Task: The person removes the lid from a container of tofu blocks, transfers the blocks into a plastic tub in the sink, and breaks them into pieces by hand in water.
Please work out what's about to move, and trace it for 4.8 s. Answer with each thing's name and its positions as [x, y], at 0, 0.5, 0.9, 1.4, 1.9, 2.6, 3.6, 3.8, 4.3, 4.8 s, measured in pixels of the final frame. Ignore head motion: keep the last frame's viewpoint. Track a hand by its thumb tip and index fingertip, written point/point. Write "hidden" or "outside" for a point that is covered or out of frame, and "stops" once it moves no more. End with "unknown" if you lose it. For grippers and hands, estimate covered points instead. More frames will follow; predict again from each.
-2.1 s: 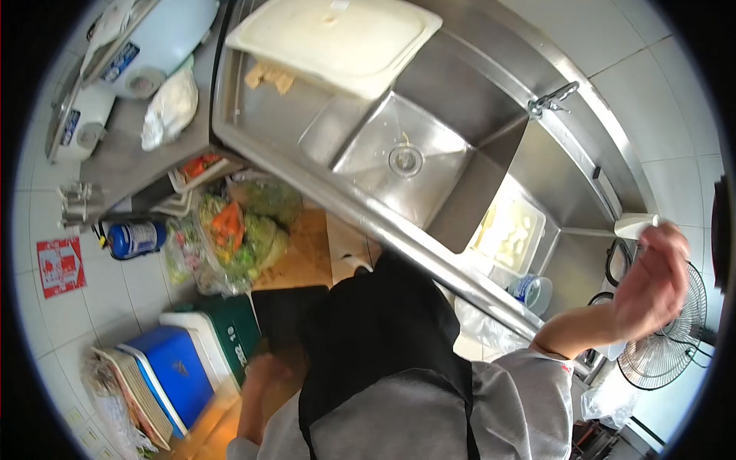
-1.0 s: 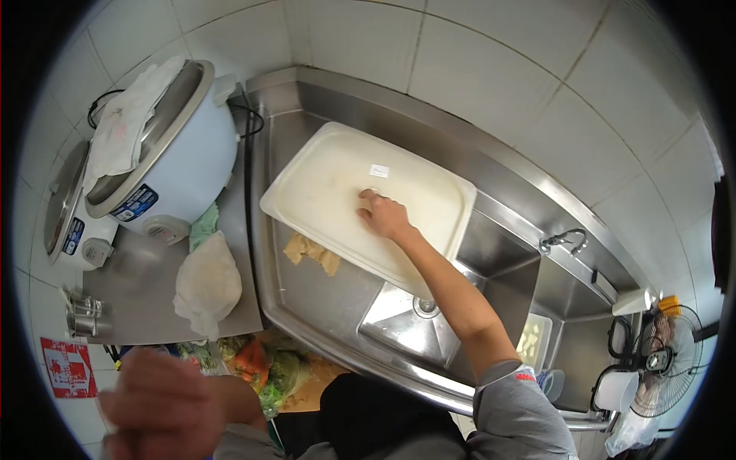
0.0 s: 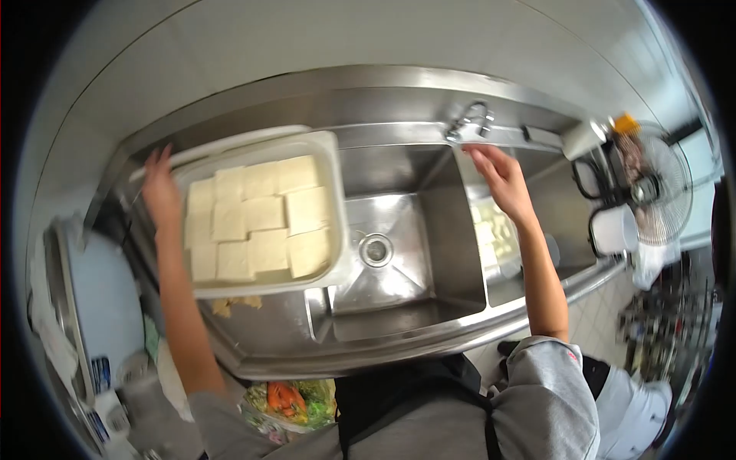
clear plastic tub of tofu: [495, 233] [495, 233] [476, 238] [481, 235] [487, 237] [483, 238] [481, 239] [481, 232] [481, 229] [478, 227]
left hand: [164, 171]/[167, 148] [383, 216]/[378, 194] [485, 225]/[478, 222] [456, 242]/[441, 250] [450, 244]/[436, 249] [453, 192]/[443, 188] [478, 201]/[472, 196] [483, 221]/[478, 215] [463, 275]/[449, 275] [455, 263]/[450, 263]
right hand: [476, 156]/[467, 149] [515, 224]/[514, 222] [514, 228]/[519, 223] [514, 214]/[515, 217] [525, 221]/[528, 220] [520, 220]/[522, 221] [521, 223]/[520, 225] [518, 211]/[517, 212] [511, 205]/[511, 204] [522, 234]/[514, 235]

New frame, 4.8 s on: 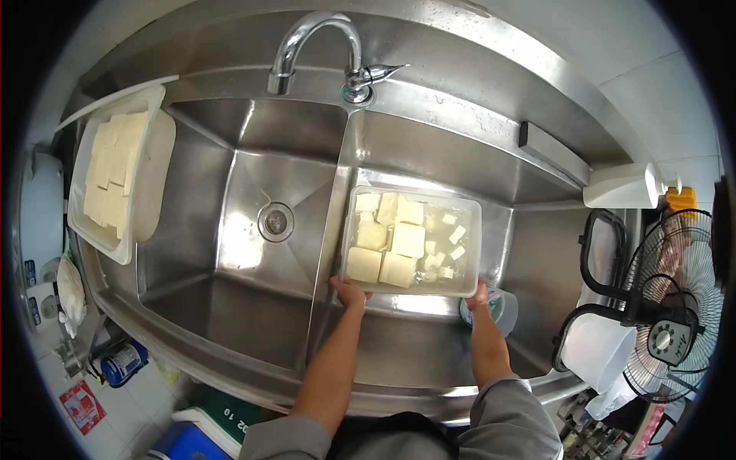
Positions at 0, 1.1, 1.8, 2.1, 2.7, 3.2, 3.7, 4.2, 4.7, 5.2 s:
square tofu block: [408, 240] [408, 240] [393, 236] [394, 236] [371, 230] [372, 229] [372, 229] [372, 229] [372, 229] hidden
left hand: [348, 278]/[343, 275] [323, 225]/[330, 207] [380, 232]/[377, 206] [338, 210]/[344, 184] [283, 206]/[297, 188] [307, 139]/[322, 128] [273, 142]/[295, 142] [279, 158]/[296, 146] [403, 240]/[389, 215] [387, 223]/[375, 206]
right hand: [479, 275]/[468, 271] [444, 182]/[450, 177] [392, 235]/[417, 233] [397, 238]/[412, 236] [386, 223]/[392, 226] [389, 104]/[396, 92] [296, 136]/[280, 148] [432, 229]/[438, 228] [463, 250]/[473, 254] [478, 265]/[481, 274]

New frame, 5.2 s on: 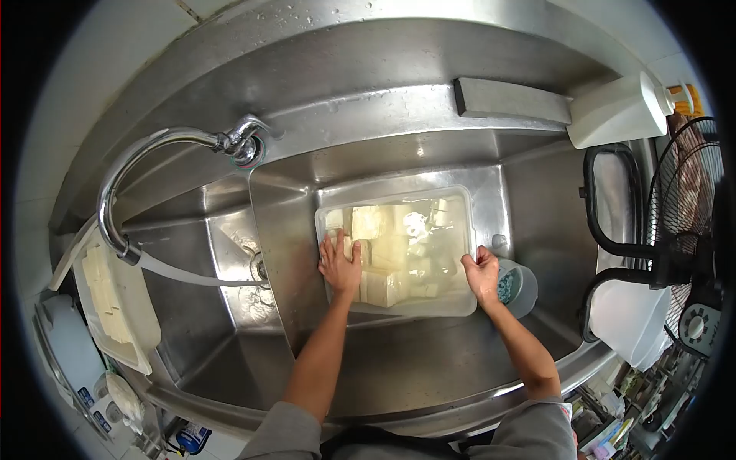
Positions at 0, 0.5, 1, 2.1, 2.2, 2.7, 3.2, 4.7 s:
clear plastic tub of tofu: [397, 251] [396, 259] [396, 257] [390, 253] [393, 253] [401, 238] [393, 228] [301, 344]
right hand: [468, 258]/[474, 267] [460, 270]/[465, 276] [454, 269]/[461, 277] [446, 266]/[454, 273] [444, 267]/[453, 274] [474, 238]/[481, 248] [461, 219]/[466, 226] [232, 265]/[229, 243]

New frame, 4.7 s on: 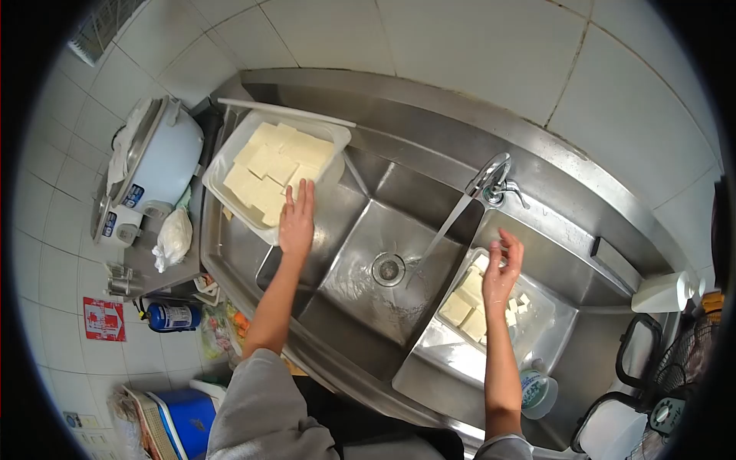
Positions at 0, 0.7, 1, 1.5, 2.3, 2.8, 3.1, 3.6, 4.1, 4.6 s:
large white container of tofu blocks: [276, 172] [268, 157] stops
clear plastic tub of tofu: [489, 306] [495, 310] [504, 307] [519, 319] [399, 285] [352, 240] [362, 246] [358, 252] [364, 267] [381, 276]
left hand: [305, 210]/[309, 182] [452, 318]/[461, 311] [480, 275]/[464, 268] [468, 278]/[465, 282] [328, 222]/[337, 236] [290, 208]/[295, 216] [294, 235]/[298, 241] [294, 233]/[298, 240] [311, 233]/[310, 240] [343, 233]/[339, 238]
right hand: [495, 243]/[500, 233] [537, 339]/[548, 345] [540, 333]/[541, 337] [568, 337]/[564, 346] [531, 328]/[533, 340] [450, 253]/[461, 266] [446, 248]/[456, 251] [442, 262]/[448, 268] [431, 295]/[435, 297] [426, 312]/[431, 313]

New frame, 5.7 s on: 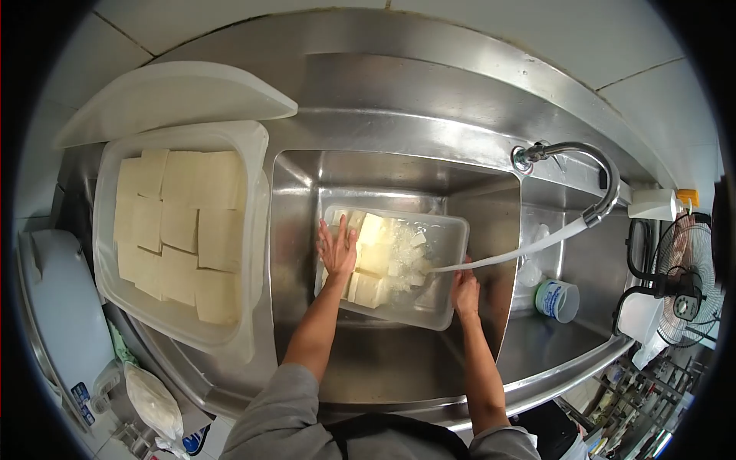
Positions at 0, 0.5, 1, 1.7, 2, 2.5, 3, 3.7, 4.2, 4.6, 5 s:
clear plastic tub of tofu: [392, 267] [398, 262] [391, 268] [386, 272] [401, 269] [389, 259] [382, 256] stops
left hand: [354, 233]/[341, 218] [356, 233]/[343, 220] [339, 234]/[332, 226] [334, 233]/[332, 223] unknown
right hand: [458, 271]/[466, 257] [460, 258]/[470, 242] [419, 274]/[438, 253] [405, 277]/[425, 253] [462, 278]/[473, 266] [446, 267]/[455, 251] [437, 254]/[433, 254] [395, 255]/[397, 241] [404, 268]/[411, 257] [414, 258]/[420, 256] [412, 258]/[405, 260]

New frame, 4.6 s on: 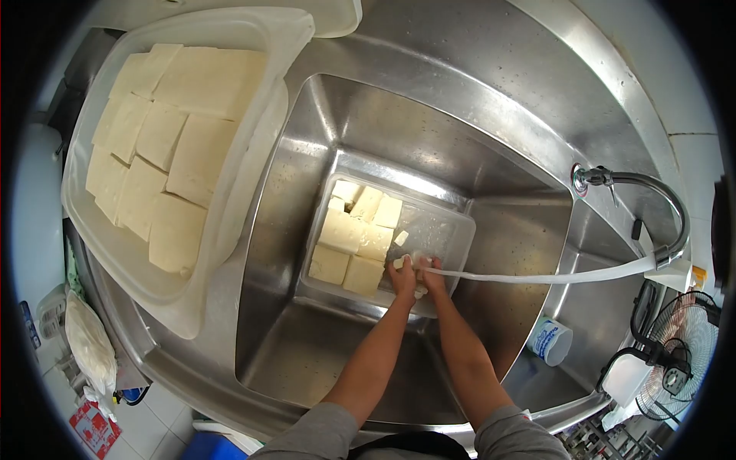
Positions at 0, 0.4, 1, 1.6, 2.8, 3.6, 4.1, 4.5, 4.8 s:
handful of small tofu cubes: [412, 264] [410, 258] [378, 241] [348, 247] stops
square tofu block: [140, 198] [140, 198] [140, 198] [140, 198] [140, 198] [138, 204] [148, 188] [151, 174] [116, 194]
left hand: [407, 257]/[395, 258] [425, 259]/[412, 251] [399, 250]/[391, 241] [387, 264]/[389, 269] [349, 274]/[331, 265] [81, 219]/[110, 202] [105, 194]/[135, 175] [135, 167]/[150, 177] [91, 179]/[93, 175]
right hand: [421, 256]/[426, 256] [421, 256]/[412, 256] [400, 243]/[411, 231] [402, 272]/[412, 262] [343, 239]/[347, 217] [107, 175]/[108, 164] [131, 186]/[141, 178] [122, 169]/[136, 166] [90, 183]/[102, 146]

